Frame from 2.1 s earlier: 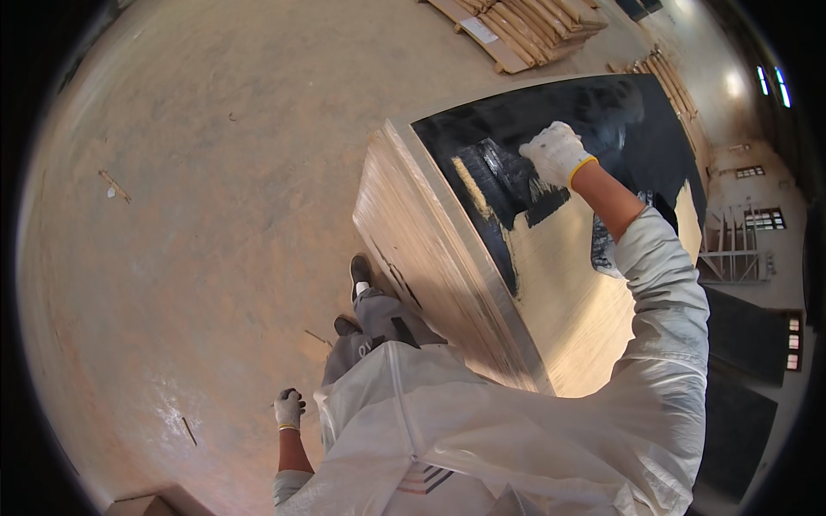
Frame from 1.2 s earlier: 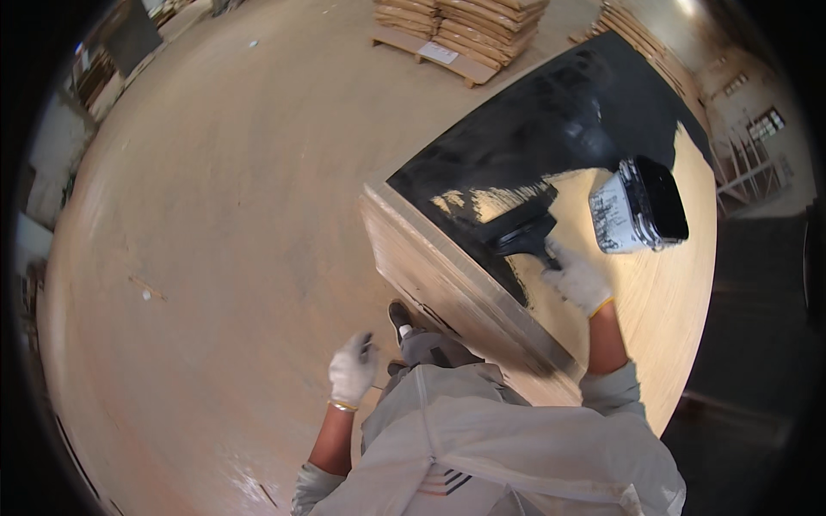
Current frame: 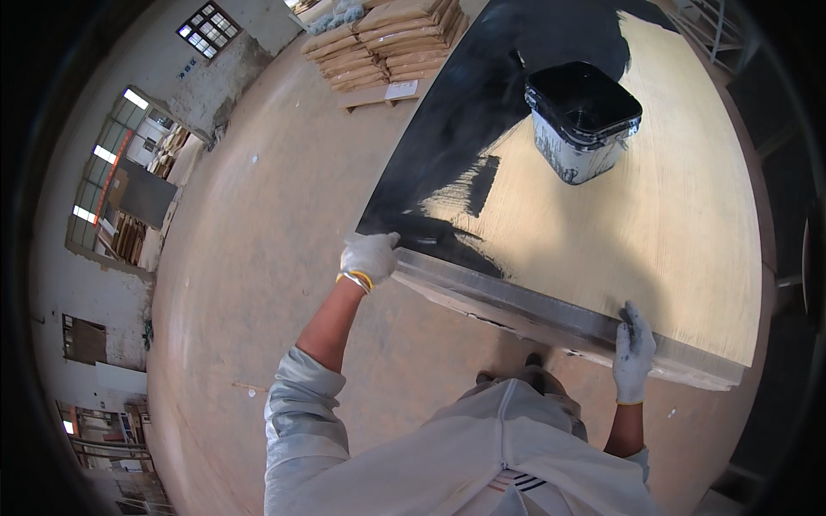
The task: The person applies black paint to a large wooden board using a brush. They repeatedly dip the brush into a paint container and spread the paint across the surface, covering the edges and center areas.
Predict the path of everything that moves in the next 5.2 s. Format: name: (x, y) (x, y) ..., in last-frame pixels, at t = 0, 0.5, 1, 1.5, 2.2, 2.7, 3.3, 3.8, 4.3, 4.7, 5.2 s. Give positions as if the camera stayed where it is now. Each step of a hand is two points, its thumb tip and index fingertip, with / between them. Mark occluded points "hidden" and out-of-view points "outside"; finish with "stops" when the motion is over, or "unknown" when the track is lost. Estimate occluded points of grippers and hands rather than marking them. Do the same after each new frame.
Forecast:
wide black paint brush: (417, 232) (442, 222) (433, 216) (440, 216) (450, 203) (454, 188) (467, 197) (469, 162) (462, 239) (490, 261) (415, 242)
left hand: (388, 252)/(397, 235) (411, 244)/(421, 228) (393, 231)/(407, 216) (399, 233)/(414, 217) (398, 196)/(427, 195) (414, 174)/(439, 174) (426, 168)/(449, 178) (436, 135)/(461, 147) (416, 247)/(439, 237) (460, 292)/(463, 269) (401, 265)/(400, 245)
right hand: (622, 326)/(628, 305) (633, 322)/(648, 300) (633, 323)/(643, 301) (631, 325)/(644, 301) (644, 320)/(658, 301) (645, 316)/(656, 297) (646, 321)/(656, 302) (643, 319)/(653, 302) (641, 317)/(652, 298) stops

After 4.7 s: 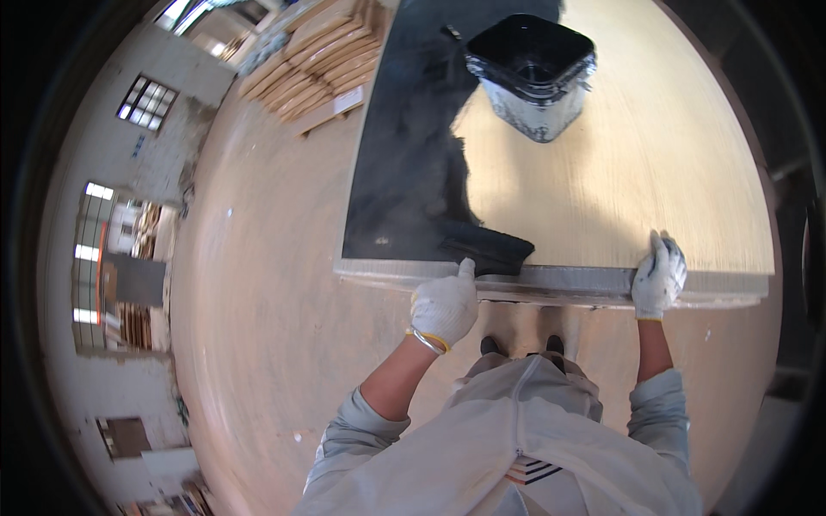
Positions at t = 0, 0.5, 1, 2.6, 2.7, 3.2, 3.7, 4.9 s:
wide black paint brush: (484, 249) (403, 253) (414, 245) (435, 134) (431, 116) (459, 58) (475, 38) (459, 18)
left hand: (463, 290)/(459, 265) (396, 281)/(388, 260) (401, 274)/(396, 263) (311, 309)/(313, 311) (317, 285)/(321, 288) (309, 165)/(312, 166) (352, 112)/(357, 114) (393, 56)/(395, 60)
right hand: (653, 256)/(658, 233) (649, 255)/(655, 234) (648, 255)/(655, 234) (433, 156)/(452, 141) (429, 130)/(449, 120) (456, 66)/(467, 71) (465, 47)/(476, 51) (441, 21)/(459, 24)

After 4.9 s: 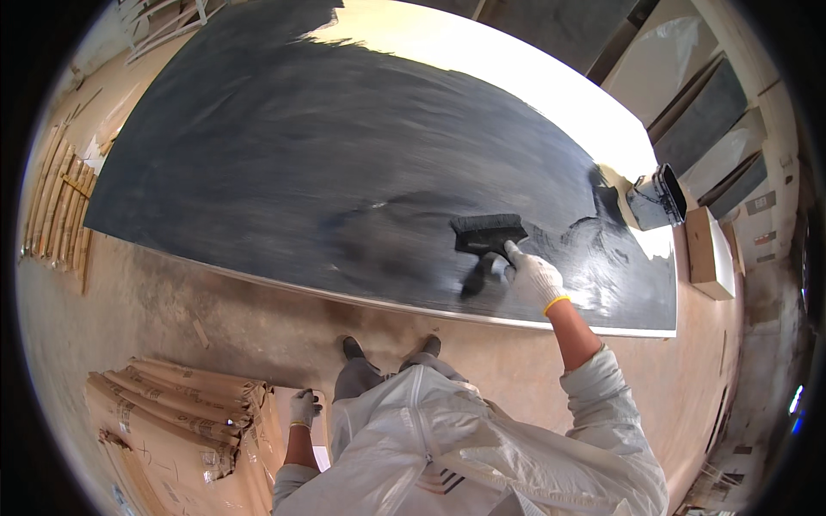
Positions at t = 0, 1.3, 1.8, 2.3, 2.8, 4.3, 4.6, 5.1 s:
wide black paint brush: (490, 235) (395, 241) (369, 255) (545, 220) (605, 201) (573, 166) (586, 168) (593, 219)
left hand: (310, 391)/(314, 388) (306, 387)/(311, 386) (314, 376)/(317, 376) (323, 370)/(328, 370) (391, 415)/(391, 416) (404, 441)/(402, 439) (406, 440)/(405, 439) (403, 434)/(401, 433)
right hand: (516, 262)/(520, 240) (427, 280)/(416, 252) (392, 290)/(388, 265) (562, 244)/(556, 241) (618, 217)/(611, 209) (596, 181)/(592, 181) (601, 181)/(598, 180) (614, 233)/(601, 225)

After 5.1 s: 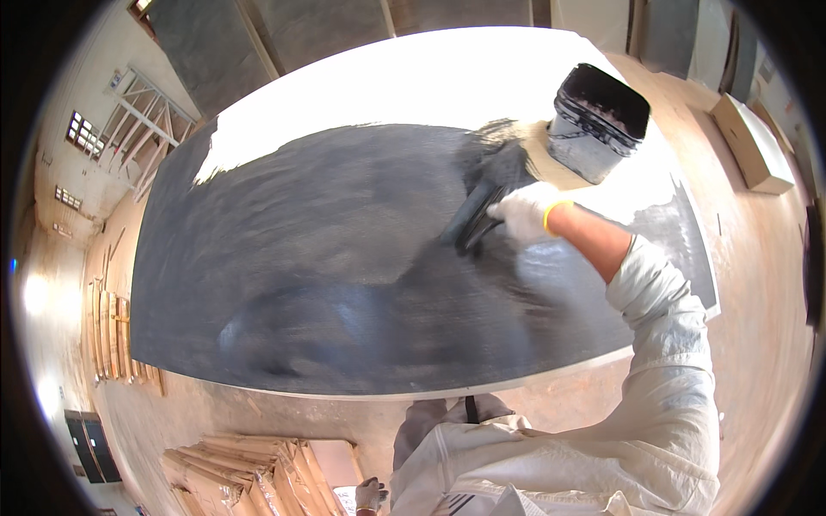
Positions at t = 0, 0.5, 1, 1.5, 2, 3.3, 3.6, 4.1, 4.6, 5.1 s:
wide black paint brush: (475, 219) (629, 306) (578, 333) (713, 257) (740, 267) (637, 79) (609, 50) (562, 21) (528, 33) (536, 56)
square white bucket of black paint: (598, 123) (598, 123) (598, 123) (598, 123) (598, 123) (567, 129) (566, 112) (574, 113) (575, 123) (571, 138)
left hand: (375, 479)/(378, 477) (382, 457)/(384, 454) (474, 425)/(473, 416) (654, 359)/(652, 348) (660, 220)/(643, 211) (594, 138)/(563, 160) (598, 122)/(572, 136) (607, 119)/(579, 138) (598, 127)/(571, 142) (597, 144)/(574, 157)
right hand: (517, 223)/(501, 218) (654, 325)/(646, 311) (592, 345)/(583, 337) (718, 288)/(716, 267) (739, 282)/(743, 286) (642, 91)/(645, 94) (616, 62)/(618, 64) (578, 33)/(573, 34) (555, 42)/(546, 41) (527, 47)/(520, 42)

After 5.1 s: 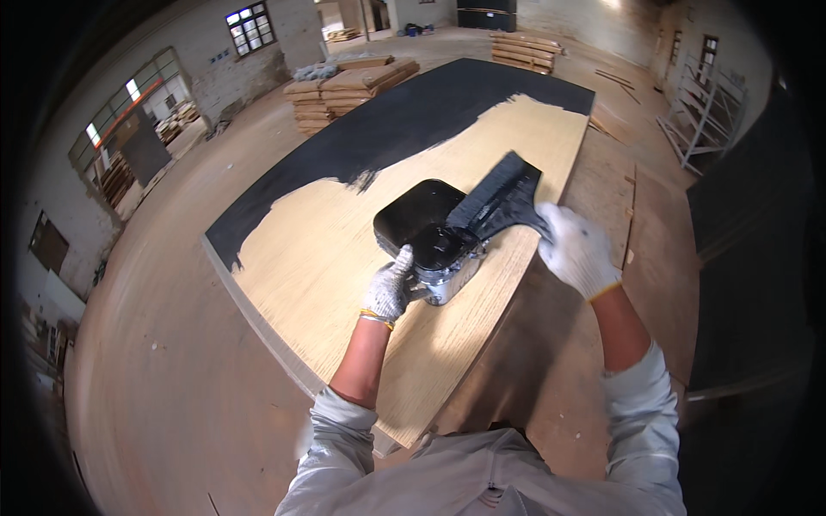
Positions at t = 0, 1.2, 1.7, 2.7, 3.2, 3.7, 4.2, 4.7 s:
wide black paint brush: (503, 201) (458, 222) (450, 173) (327, 286) (295, 219) (348, 211) (370, 220) (317, 296)
left hand: (405, 247)/(420, 257) (434, 257)/(431, 266) (293, 408)/(294, 403) (250, 381)/(252, 382) (251, 304)/(248, 304) (252, 313)/(251, 307) (252, 308)/(246, 304) (249, 304)/(249, 300)
right hand: (541, 241)/(541, 218) (479, 208)/(464, 207) (481, 204)/(480, 173) (340, 308)/(343, 288) (305, 225)/(310, 215) (350, 224)/(363, 218) (372, 236)/(381, 227) (316, 326)/(327, 310)

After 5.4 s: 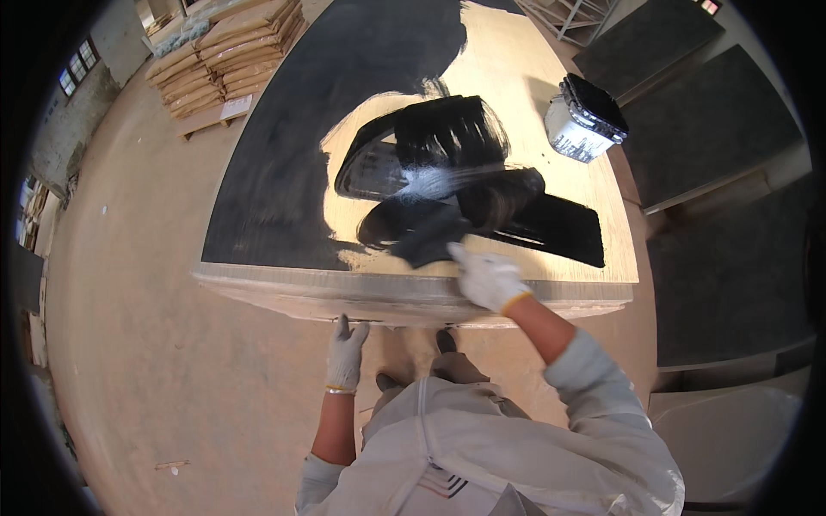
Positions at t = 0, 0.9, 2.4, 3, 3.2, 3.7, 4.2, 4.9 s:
wide black paint brush: (432, 241) (415, 140) (452, 99) (393, 115) (350, 145) (345, 176) (376, 166) (389, 165)
left hand: (363, 324)/(347, 318) (343, 420)/(339, 422) (349, 437)/(354, 438) (353, 439)/(351, 442) (350, 435)/(347, 438) (366, 453)/(365, 456) (364, 450)/(362, 451) (357, 441)/(354, 443)
right hand: (473, 269)/(462, 248) (449, 150)/(439, 141) (481, 110)/(470, 98) (424, 120)/(409, 109) (391, 143)/(371, 137) (386, 149)/(361, 149) (419, 155)/(395, 155) (436, 162)/(412, 150)

